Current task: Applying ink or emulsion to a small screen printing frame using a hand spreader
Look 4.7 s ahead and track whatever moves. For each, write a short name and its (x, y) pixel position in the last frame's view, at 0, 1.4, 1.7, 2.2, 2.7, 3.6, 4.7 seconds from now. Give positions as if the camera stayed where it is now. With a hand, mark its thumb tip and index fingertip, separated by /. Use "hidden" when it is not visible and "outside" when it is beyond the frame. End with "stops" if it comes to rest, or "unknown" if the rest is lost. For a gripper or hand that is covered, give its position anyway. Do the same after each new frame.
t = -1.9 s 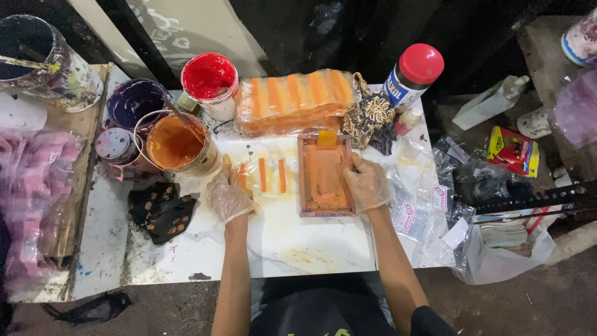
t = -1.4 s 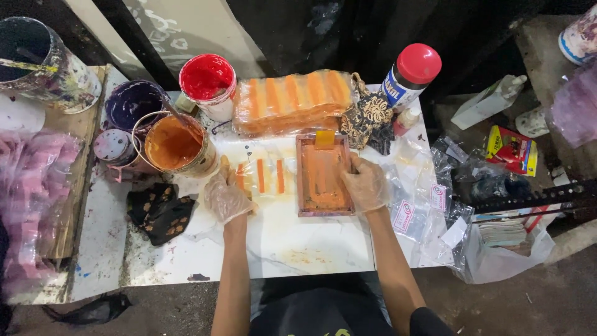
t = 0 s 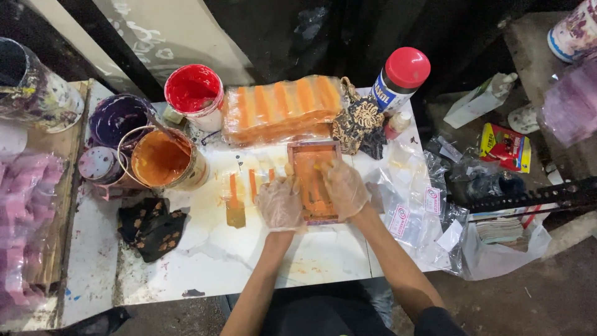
small yellow hand spreader: (323, 167) (320, 167) (316, 205) (309, 178) (328, 170) (311, 168) (316, 206)
right hand: (322, 170)/(324, 173) (320, 171)/(322, 168) (318, 204)/(317, 207) (313, 174)/(310, 180) (324, 171)/(330, 170) (311, 164)/(313, 167) (323, 209)/(321, 211)

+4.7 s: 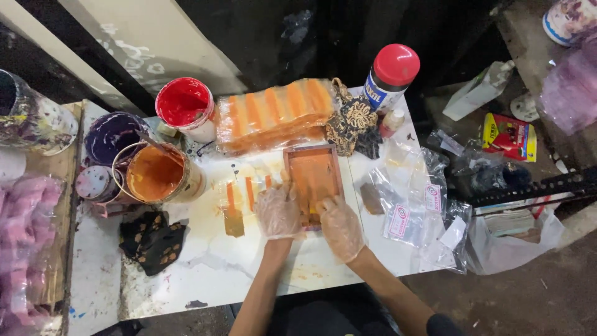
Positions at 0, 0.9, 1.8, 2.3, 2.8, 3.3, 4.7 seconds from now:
small yellow hand spreader: (314, 209) (322, 202) (312, 189) (320, 206) (319, 170) (308, 175) (314, 166)
right hand: (322, 212)/(320, 214) (319, 201)/(321, 203) (306, 189)/(317, 188) (324, 208)/(318, 207) (312, 179)/(314, 180) (307, 176)/(311, 176) (316, 167)/(319, 172)

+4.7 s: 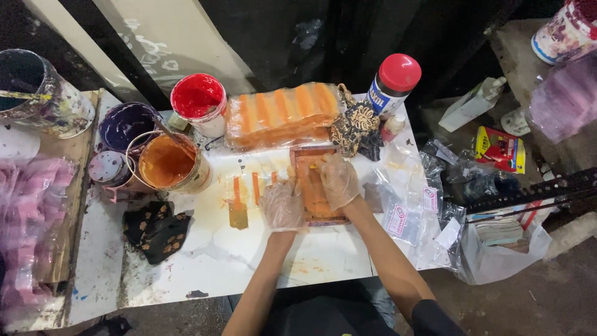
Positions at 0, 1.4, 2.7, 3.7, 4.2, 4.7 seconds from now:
small wooden screen printing frame: (319, 185) (318, 183) (318, 186) (318, 182) (343, 174) (310, 225)
small yellow hand spreader: (316, 167) (318, 209) (321, 150) (326, 149) (349, 133) (285, 192)
left hand: (295, 187)/(297, 195) (296, 184)/(299, 195) (296, 190)/(295, 165) (264, 181)/(254, 162) (263, 182)/(260, 165) (223, 184)/(217, 173)
right hand: (318, 168)/(320, 174) (323, 211)/(321, 215) (324, 147)/(326, 145) (339, 177)/(343, 179) (363, 168)/(365, 163) (320, 200)/(316, 193)

